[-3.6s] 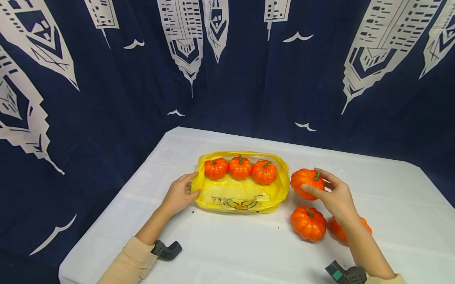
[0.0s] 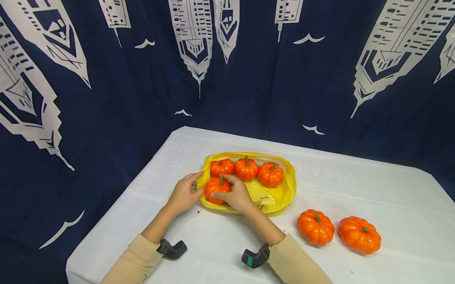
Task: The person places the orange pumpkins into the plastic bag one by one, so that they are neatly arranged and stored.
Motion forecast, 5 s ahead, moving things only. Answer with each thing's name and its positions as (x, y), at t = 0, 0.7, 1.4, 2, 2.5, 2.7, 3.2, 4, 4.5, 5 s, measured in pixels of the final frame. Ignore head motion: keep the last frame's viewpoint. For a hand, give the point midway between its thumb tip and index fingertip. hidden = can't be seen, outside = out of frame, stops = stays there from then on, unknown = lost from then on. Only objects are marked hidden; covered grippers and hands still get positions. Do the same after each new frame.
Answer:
right hand: (222, 184) (220, 184) (226, 182) (244, 187) (264, 189) (273, 192) (301, 199) (351, 206) (387, 215) (374, 220)

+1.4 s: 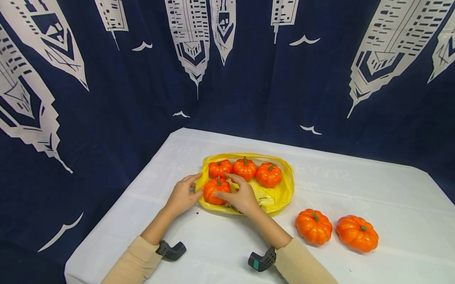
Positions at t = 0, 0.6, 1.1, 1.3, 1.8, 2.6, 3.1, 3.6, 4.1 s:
right hand: (225, 183) (242, 187) (262, 190) (271, 192) (299, 199) (347, 205) (383, 213) (371, 218) (365, 220)

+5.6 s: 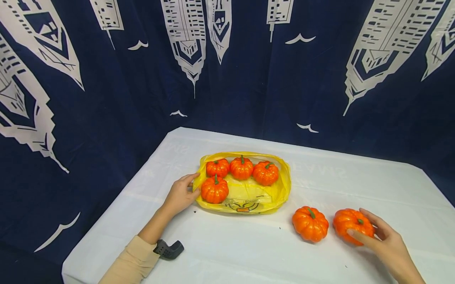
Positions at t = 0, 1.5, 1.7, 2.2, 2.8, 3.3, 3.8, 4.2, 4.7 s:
orange pumpkin: (353, 226) (303, 185) (293, 183) (271, 179) (250, 182) (245, 186) (242, 188) stops
right hand: (362, 216) (311, 178) (300, 176) (276, 173) (255, 175) (249, 178) (246, 180) (245, 183) (244, 185)

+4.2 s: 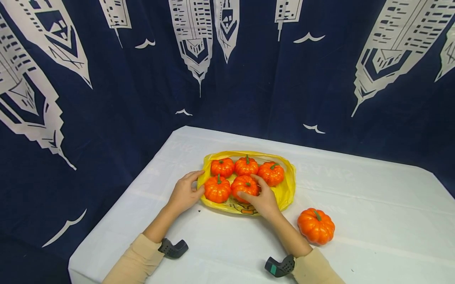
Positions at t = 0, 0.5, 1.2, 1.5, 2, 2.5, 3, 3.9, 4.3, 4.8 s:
right hand: (250, 183) (249, 185) (250, 183) (251, 181) (255, 176) (267, 178) (295, 186) (325, 210) (322, 216) (321, 218)

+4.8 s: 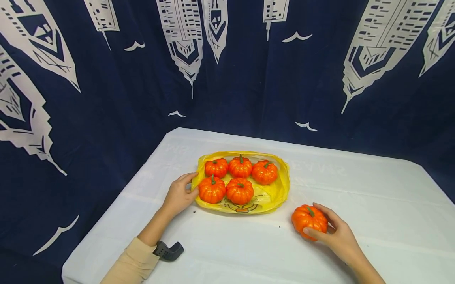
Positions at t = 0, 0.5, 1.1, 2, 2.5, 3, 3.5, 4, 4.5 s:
orange pumpkin: (310, 222) (310, 222) (305, 211) (273, 188) (267, 187) (267, 189) stops
right hand: (313, 214) (313, 214) (308, 204) (278, 182) (271, 181) (273, 184) stops

